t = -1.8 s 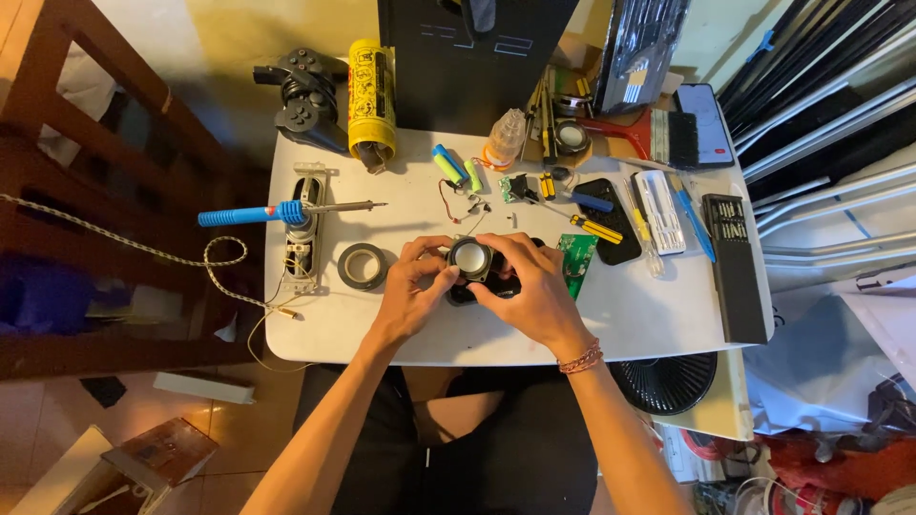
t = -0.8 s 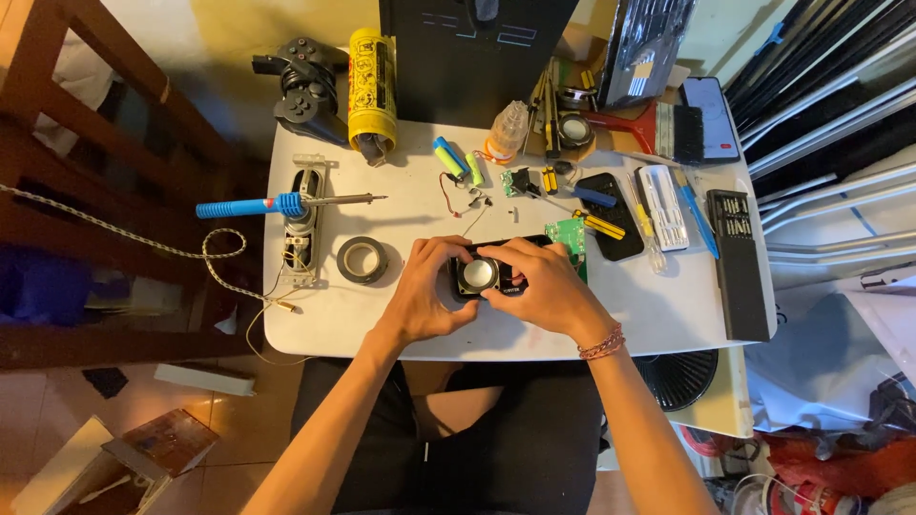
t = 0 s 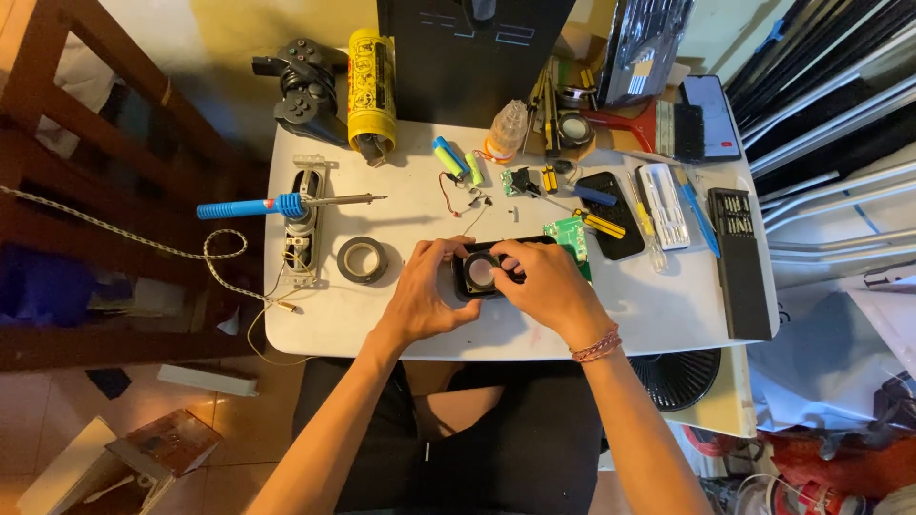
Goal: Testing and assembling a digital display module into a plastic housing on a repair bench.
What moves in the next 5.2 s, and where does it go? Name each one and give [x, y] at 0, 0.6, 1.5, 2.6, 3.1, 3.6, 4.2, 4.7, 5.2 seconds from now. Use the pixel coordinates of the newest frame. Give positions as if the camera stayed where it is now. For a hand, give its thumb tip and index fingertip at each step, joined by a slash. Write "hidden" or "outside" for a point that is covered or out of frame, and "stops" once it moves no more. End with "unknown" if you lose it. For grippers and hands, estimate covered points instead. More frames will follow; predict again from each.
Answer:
left hand: [484, 307]/[465, 259] [481, 312]/[459, 251] [482, 308]/[459, 250] [484, 304]/[460, 249] [482, 298]/[470, 245] [475, 299]/[465, 252] [466, 266]/[455, 231] [474, 263]/[459, 230] [483, 257]/[467, 240]
right hand: [493, 268]/[490, 257] [453, 277]/[493, 260] [460, 278]/[497, 265] [468, 276]/[505, 262] [523, 252]/[540, 225] [546, 241]/[537, 233] [556, 248]/[543, 242] stops

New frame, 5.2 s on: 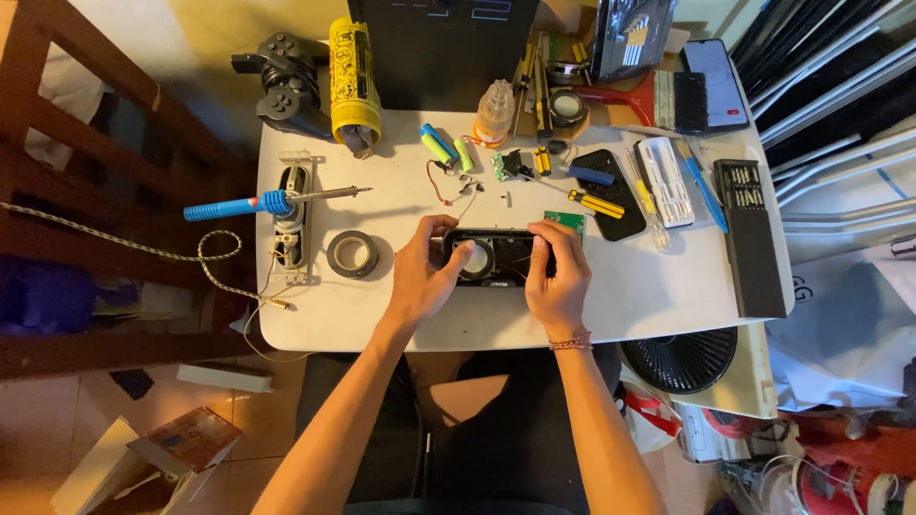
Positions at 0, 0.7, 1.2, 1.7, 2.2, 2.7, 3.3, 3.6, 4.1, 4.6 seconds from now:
left hand: [471, 246]/[455, 228] [457, 246]/[457, 226] [460, 249]/[459, 225] [455, 253]/[460, 225] [456, 250]/[461, 222] [456, 266]/[459, 223] [451, 260]/[458, 220] [451, 261]/[454, 221] [474, 280]/[455, 215] [487, 285]/[453, 218]
right hand: [544, 234]/[530, 228] [546, 233]/[531, 224] [490, 250]/[511, 223] [493, 250]/[503, 226] [495, 257]/[503, 226] [495, 255]/[502, 223] [509, 258]/[533, 219] [498, 277]/[537, 219] stops

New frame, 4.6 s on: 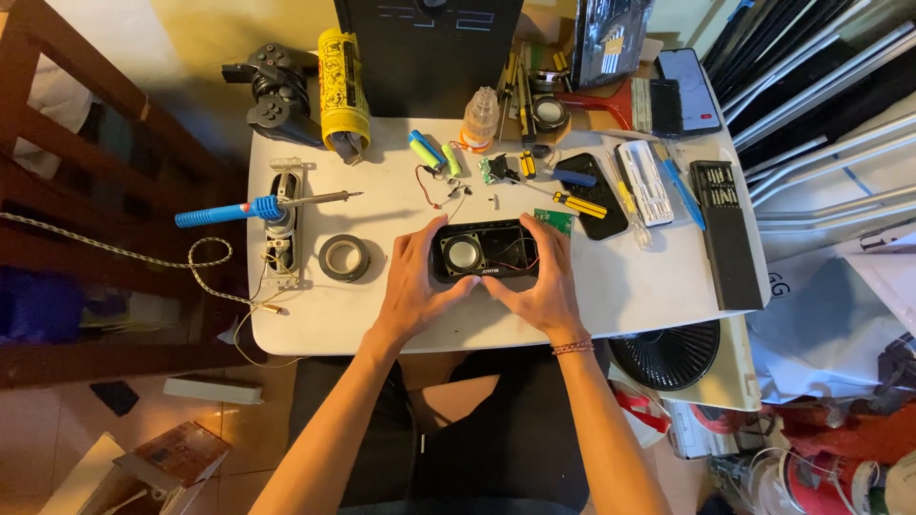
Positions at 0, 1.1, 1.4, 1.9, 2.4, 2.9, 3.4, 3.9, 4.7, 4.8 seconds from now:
small round speaker driver: [462, 255] [464, 249] [463, 250] [455, 251] [448, 243] hidden hidden hidden hidden hidden
black plastic housing: [484, 252] [517, 242] [516, 243] [486, 244] [446, 242] stops
green digital display circuit board: [554, 226] [560, 245] [561, 243] [570, 224] [487, 223] [468, 237] [474, 235] [496, 210] [499, 234] [493, 240]
left hand: [477, 283]/[443, 219] [474, 277]/[443, 223] [472, 277]/[445, 225] [466, 276]/[445, 234] [492, 282]/[478, 262] [443, 237]/[445, 236] [436, 245]/[438, 232] [473, 286]/[485, 257] [462, 267]/[474, 232] [465, 260]/[471, 221]
right hand: [485, 278]/[521, 218] [531, 276]/[577, 239] [543, 278]/[585, 238] [563, 264]/[580, 221] [494, 266]/[485, 226] [468, 261]/[471, 204] [499, 258]/[504, 205] [507, 242]/[530, 191] [517, 255]/[521, 206] [514, 262]/[512, 211]

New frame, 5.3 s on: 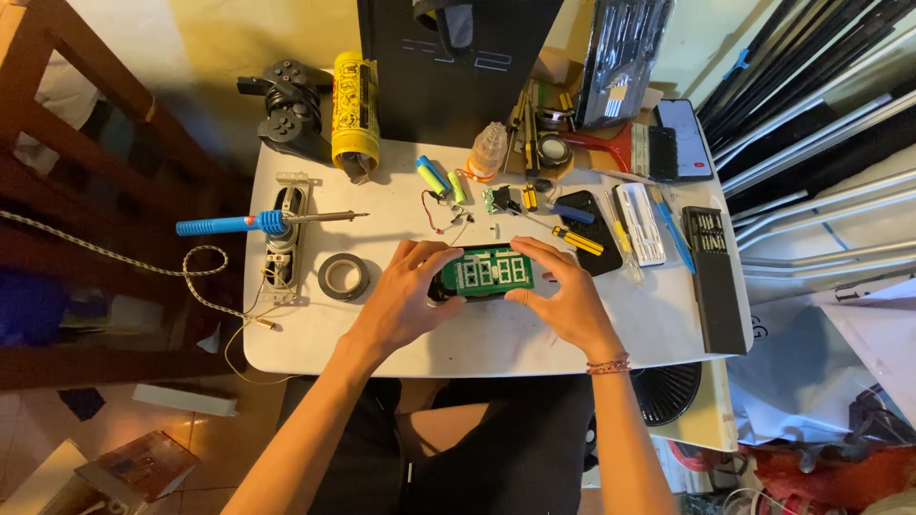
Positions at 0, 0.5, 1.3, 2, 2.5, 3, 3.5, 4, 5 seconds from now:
green digital display circuit board: [487, 272] [485, 271] [486, 264] [507, 271] [488, 283] [477, 259] [478, 268] [470, 256] [464, 282]
left hand: [452, 298]/[460, 252] [452, 294]/[464, 258] [453, 290]/[458, 241] [478, 282]/[472, 236] [469, 285]/[468, 276] [457, 271]/[446, 253] [460, 294]/[459, 241] [462, 289]/[445, 235] [453, 308]/[437, 263]
right hand: [506, 293]/[510, 246] [494, 299]/[517, 238] [497, 299]/[528, 242] [506, 278]/[513, 278] [501, 285]/[511, 273] [518, 274]/[519, 256] [519, 261]/[530, 242] [500, 294]/[497, 293] [485, 308]/[501, 272]

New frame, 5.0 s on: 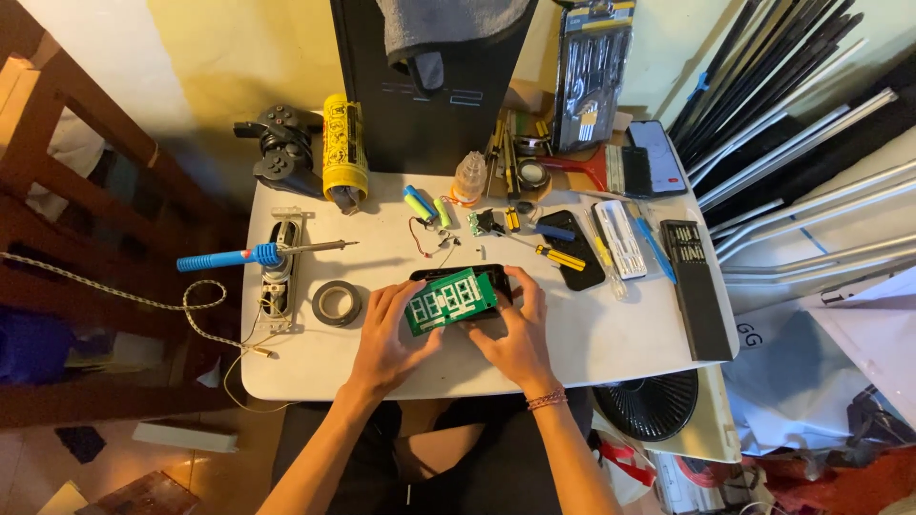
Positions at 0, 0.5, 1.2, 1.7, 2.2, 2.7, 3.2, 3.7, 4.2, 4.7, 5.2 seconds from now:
black plastic housing: [461, 293] [458, 304] [458, 305] [456, 319] [443, 345] [446, 339] [451, 341] [455, 344] [458, 345] stops
green digital display circuit board: [449, 300] [447, 309] [447, 304] [441, 316] [429, 343] [438, 340] [451, 337] [454, 341] stops
left hand: [440, 326]/[423, 284] [441, 337]/[419, 294] [438, 333]/[419, 292] [433, 343]/[412, 304] [424, 370]/[401, 329] [429, 373]/[416, 323] [425, 363]/[434, 316] [430, 363]/[439, 320] [429, 361]/[440, 316] [434, 362]/[441, 316] [438, 360]/[439, 314]
right hand: [472, 325]/[486, 290] [470, 336]/[480, 281] [464, 329]/[479, 294] [481, 322]/[486, 338] [463, 365]/[485, 316] [465, 359]/[492, 298] [469, 360]/[492, 305] [469, 361]/[491, 309] [466, 368]/[491, 306] stops

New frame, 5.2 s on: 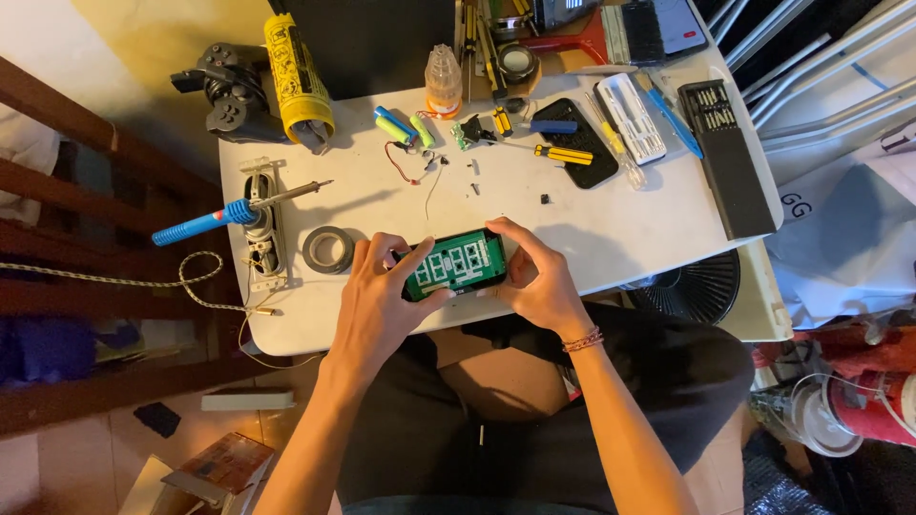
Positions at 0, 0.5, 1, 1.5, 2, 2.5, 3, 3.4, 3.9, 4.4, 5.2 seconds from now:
black plastic housing: [452, 266] [451, 261] [449, 256] [444, 253] [441, 252] [447, 252] [439, 247] [435, 246] [434, 247] [435, 248] [436, 241]
green digital display circuit board: [455, 265] [454, 257] [438, 250] [427, 249] [423, 248] [441, 248] [437, 244] [440, 243] stops
left hand: [439, 289]/[429, 239] [437, 281]/[423, 234] [430, 280]/[411, 230] [424, 281]/[403, 227] [419, 280]/[401, 227] [431, 259]/[410, 224] [436, 252]/[389, 219] [405, 253]/[376, 224] [405, 250]/[376, 228] [402, 253]/[374, 232] [391, 260]/[390, 257]
right hand: [471, 294]/[484, 222] [480, 294]/[501, 223] [456, 292]/[479, 216] [443, 290]/[464, 210] [441, 291]/[466, 208] [463, 289]/[482, 212] [460, 279]/[472, 212] [462, 280]/[474, 209] [459, 280]/[470, 212] [459, 280]/[472, 213] [457, 276]/[475, 205]

